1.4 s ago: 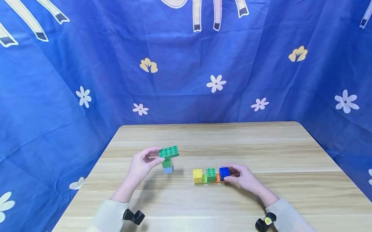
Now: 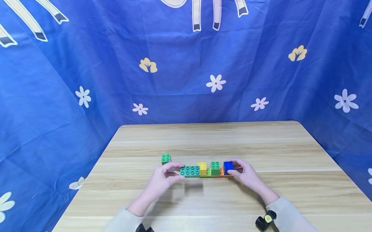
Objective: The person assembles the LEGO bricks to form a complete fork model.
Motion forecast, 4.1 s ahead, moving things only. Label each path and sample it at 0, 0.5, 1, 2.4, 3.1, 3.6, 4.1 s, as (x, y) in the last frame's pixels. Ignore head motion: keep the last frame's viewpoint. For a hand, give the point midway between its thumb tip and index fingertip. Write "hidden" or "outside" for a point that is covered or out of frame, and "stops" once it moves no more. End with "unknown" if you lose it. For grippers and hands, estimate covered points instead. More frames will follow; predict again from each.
dark green 2x4 LEGO brick: (190, 171) (197, 176) (202, 178) (207, 178) stops
three-pronged yellow, green and blue LEGO assembly: (216, 169) (220, 160) (222, 158) (218, 160) (207, 163) (205, 167) (205, 169)
left hand: (174, 173) (182, 176) (187, 178) (191, 176) (182, 164) (180, 166) (179, 168)
right hand: (218, 167) (224, 160) (226, 158) (222, 158) (212, 161) (210, 165) (209, 167)

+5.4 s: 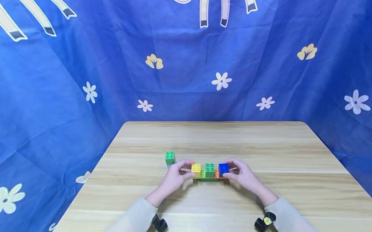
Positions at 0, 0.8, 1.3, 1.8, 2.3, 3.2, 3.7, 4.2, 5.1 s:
dark green 2x4 LEGO brick: (210, 179) (210, 179) (210, 179) (210, 179) (210, 179) (209, 179) (209, 179) (211, 177) (216, 167)
three-pronged yellow, green and blue LEGO assembly: (210, 171) (210, 171) (209, 170) (210, 170) (210, 170) (209, 170) (209, 170) (211, 167) (219, 159)
left hand: (186, 170) (187, 171) (187, 170) (187, 171) (187, 171) (187, 171) (182, 166) (165, 154) (159, 155)
right hand: (214, 170) (211, 171) (209, 170) (209, 170) (209, 170) (209, 169) (210, 169) (212, 167) (221, 159)

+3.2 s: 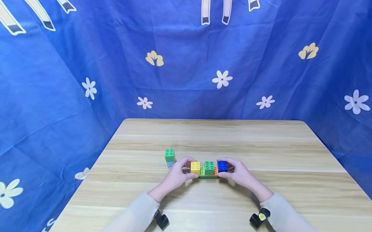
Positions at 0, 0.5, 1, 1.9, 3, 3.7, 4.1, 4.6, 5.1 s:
dark green 2x4 LEGO brick: (209, 177) (209, 177) (210, 176) (216, 166) (218, 158) (216, 154) (213, 153) (209, 153) (203, 155)
green and light blue LEGO stack: (170, 158) (170, 158) (170, 158) (170, 158) (183, 159) (195, 162) (200, 164) stops
three-pronged yellow, green and blue LEGO assembly: (209, 168) (209, 168) (211, 166) (219, 158) (220, 149) (219, 145) (216, 144) (211, 144) (204, 146)
left hand: (187, 170) (182, 165) (165, 153) (159, 153) (172, 155) (185, 158) (190, 159) (180, 153) (175, 143)
right hand: (208, 168) (210, 167) (212, 165) (221, 158) (223, 150) (222, 146) (219, 145) (214, 144) (207, 145)

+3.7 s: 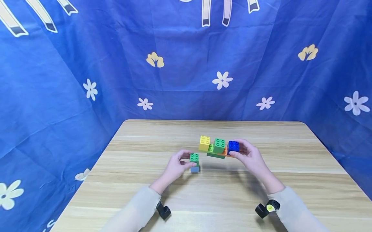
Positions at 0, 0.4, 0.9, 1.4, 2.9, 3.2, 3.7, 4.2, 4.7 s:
dark green 2x4 LEGO brick: (216, 155) (213, 154) (209, 155) (203, 156) (196, 159) (197, 159) stops
three-pronged yellow, green and blue LEGO assembly: (219, 146) (216, 145) (211, 146) (204, 147) (197, 149) (198, 149) stops
left hand: (185, 159) (191, 160) (181, 154) (176, 145) (172, 146) (173, 146) (173, 147) stops
right hand: (222, 147) (219, 146) (214, 146) (207, 146) (203, 146) (204, 146) (205, 147) stops

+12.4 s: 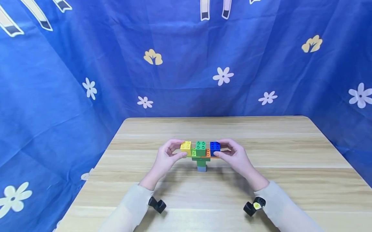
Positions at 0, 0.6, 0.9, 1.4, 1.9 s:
dark green 2x4 LEGO brick: (201, 159) (202, 160) (202, 160) (205, 156) (209, 151)
green and light blue LEGO stack: (202, 165) (202, 165) (202, 166) (206, 167) (209, 165)
three-pronged yellow, green and blue LEGO assembly: (201, 150) (202, 150) (202, 151) (205, 145) (209, 141)
left hand: (175, 149) (176, 149) (176, 150) (179, 143) (183, 139)
right hand: (207, 148) (208, 149) (210, 149) (214, 141) (216, 136)

